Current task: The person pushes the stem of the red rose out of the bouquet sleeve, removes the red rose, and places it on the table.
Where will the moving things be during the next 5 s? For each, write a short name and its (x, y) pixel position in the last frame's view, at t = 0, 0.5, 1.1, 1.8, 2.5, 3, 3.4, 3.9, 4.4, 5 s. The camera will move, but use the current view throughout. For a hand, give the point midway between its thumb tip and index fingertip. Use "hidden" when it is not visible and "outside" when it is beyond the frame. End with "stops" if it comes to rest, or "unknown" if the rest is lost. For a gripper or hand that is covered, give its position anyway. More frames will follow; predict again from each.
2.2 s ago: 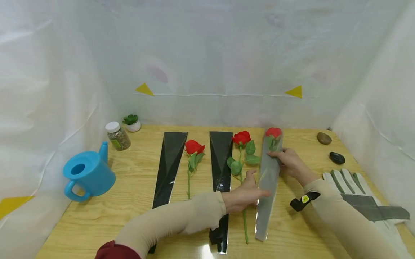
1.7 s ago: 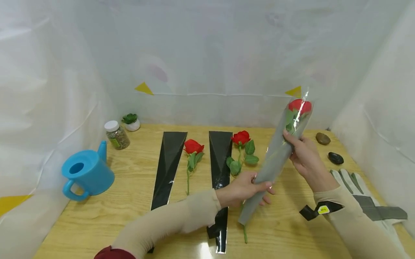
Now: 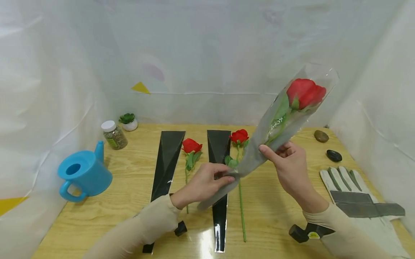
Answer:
red rose with green stem: (283, 122) (282, 121) (287, 118) (296, 113) (288, 111) (280, 109) (309, 101) (290, 102) (291, 112) (287, 112)
translucent grey bouquet sleeve: (265, 140) (261, 141) (262, 137) (268, 137) (263, 133) (256, 136) (266, 131) (255, 135) (252, 146) (247, 149)
left hand: (237, 180) (235, 174) (232, 176) (227, 185) (229, 180) (232, 179) (226, 184) (232, 173) (231, 177) (229, 175)
right hand: (265, 145) (255, 148) (258, 144) (285, 121) (262, 134) (251, 142) (266, 129) (258, 132) (272, 120) (260, 131)

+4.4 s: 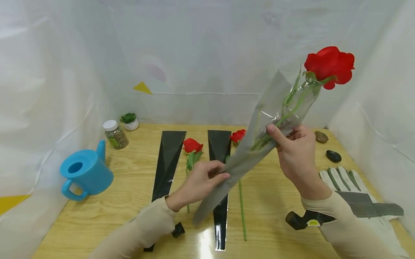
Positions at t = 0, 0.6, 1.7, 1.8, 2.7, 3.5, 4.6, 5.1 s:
red rose with green stem: (292, 112) (288, 113) (287, 108) (291, 105) (294, 118) (271, 112) (257, 108) (271, 107)
translucent grey bouquet sleeve: (254, 145) (249, 148) (247, 154) (249, 154) (246, 167) (246, 169) (240, 176) (243, 172)
left hand: (232, 176) (230, 174) (236, 173) (235, 176) (234, 185) (241, 181) (242, 169) (238, 186)
right hand: (273, 120) (261, 131) (252, 141) (257, 136) (274, 129) (254, 141) (241, 147) (258, 132)

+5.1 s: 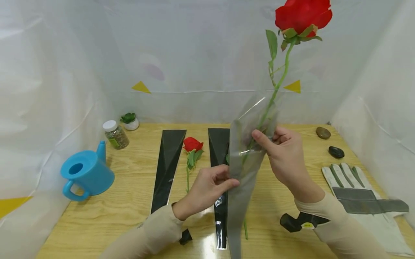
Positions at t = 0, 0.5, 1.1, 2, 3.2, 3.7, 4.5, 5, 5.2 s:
red rose with green stem: (270, 104) (287, 110) (286, 118) (282, 109) (283, 102) (280, 116) (295, 116) (326, 110) (354, 103)
translucent grey bouquet sleeve: (243, 171) (243, 166) (243, 170) (245, 172) (242, 174) (246, 185) (247, 185) (239, 192) (232, 192)
left hand: (238, 185) (236, 182) (235, 186) (237, 190) (239, 179) (244, 179) (245, 183) (228, 191) (221, 192)
right hand: (257, 130) (282, 110) (280, 106) (269, 121) (256, 130) (266, 117) (295, 102) (346, 83) (401, 75)

